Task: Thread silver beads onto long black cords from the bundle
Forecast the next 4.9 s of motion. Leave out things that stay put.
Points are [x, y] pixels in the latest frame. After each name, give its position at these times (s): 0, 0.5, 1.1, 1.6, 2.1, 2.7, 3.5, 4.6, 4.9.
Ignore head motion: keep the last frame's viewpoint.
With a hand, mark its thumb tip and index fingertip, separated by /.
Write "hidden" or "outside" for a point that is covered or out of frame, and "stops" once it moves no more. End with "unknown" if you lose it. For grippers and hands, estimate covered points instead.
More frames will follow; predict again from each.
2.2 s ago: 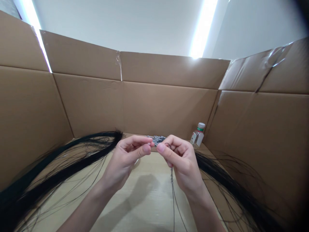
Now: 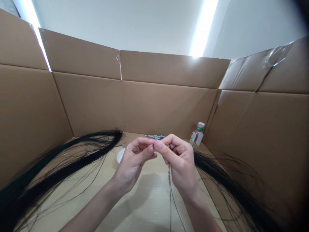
small silver bead: hidden hidden hidden hidden hidden [153, 148] [152, 147] [152, 144] [150, 142]
left hand: [156, 146]/[154, 144] [156, 146]/[154, 145] [154, 146]/[155, 147] [153, 146]/[155, 147] [149, 148]/[155, 147] [155, 148]/[154, 147] [155, 146]/[154, 146] [153, 142]/[151, 145] [151, 140]/[150, 143]
right hand: [156, 141]/[157, 151] [155, 142]/[159, 153] [155, 142]/[158, 153] [156, 141]/[158, 152] [155, 144]/[156, 151] [156, 145]/[156, 154] [156, 144]/[157, 152] [157, 140]/[155, 146] [164, 134]/[163, 147]

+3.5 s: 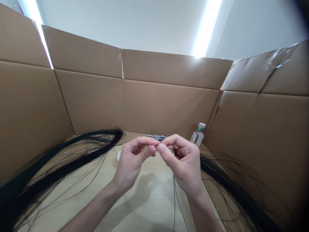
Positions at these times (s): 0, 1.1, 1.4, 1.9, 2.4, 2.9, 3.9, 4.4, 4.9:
black cord strung with beads: [174, 177] [171, 169] [171, 171] [172, 185] stops
small silver bead: [154, 146] [154, 143] [152, 142] stops
left hand: [157, 146]/[157, 145] [156, 141]/[153, 144] [154, 140]/[152, 143] [153, 140]/[150, 144] [153, 140]/[149, 144] [154, 140]/[148, 145] [152, 139]/[148, 144] [152, 139]/[148, 144] [152, 142]/[143, 137]
right hand: [159, 144]/[160, 151] [160, 140]/[158, 146] [167, 134]/[165, 146] [160, 141]/[160, 149] [159, 141]/[159, 148] [159, 141]/[157, 148] stops

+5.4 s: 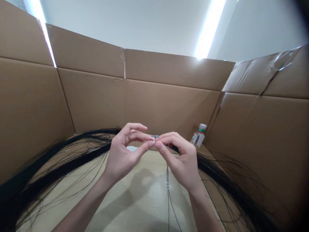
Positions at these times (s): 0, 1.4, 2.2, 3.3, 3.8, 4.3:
black cord strung with beads: [168, 177] [138, 152] [146, 146] [143, 153] stops
left hand: [155, 141]/[146, 131] [110, 113]/[104, 112] [109, 113]/[105, 112] [113, 114]/[108, 114] [112, 113]/[106, 112] [113, 114]/[104, 112]
right hand: [156, 142]/[155, 147] [142, 145]/[131, 153] [148, 149]/[136, 143] [143, 148]/[132, 158] [143, 149]/[137, 164] [143, 151]/[141, 167]

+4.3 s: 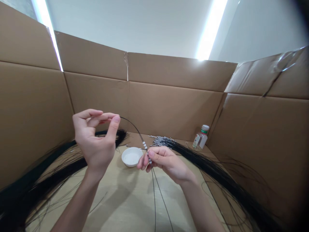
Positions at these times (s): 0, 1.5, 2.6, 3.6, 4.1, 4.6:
black cord strung with beads: [148, 153] [150, 157] [149, 167] [168, 180] [173, 182] [177, 182]
left hand: [119, 116]/[111, 115] [123, 118]/[115, 116] [133, 125]/[124, 120] [140, 152]/[138, 150] [136, 154]/[134, 150] [136, 151]/[133, 149]
right hand: [148, 152]/[145, 167] [148, 147]/[141, 157] [147, 159]/[143, 158] [156, 140]/[156, 142] [158, 141]/[158, 146] [159, 141]/[160, 145]

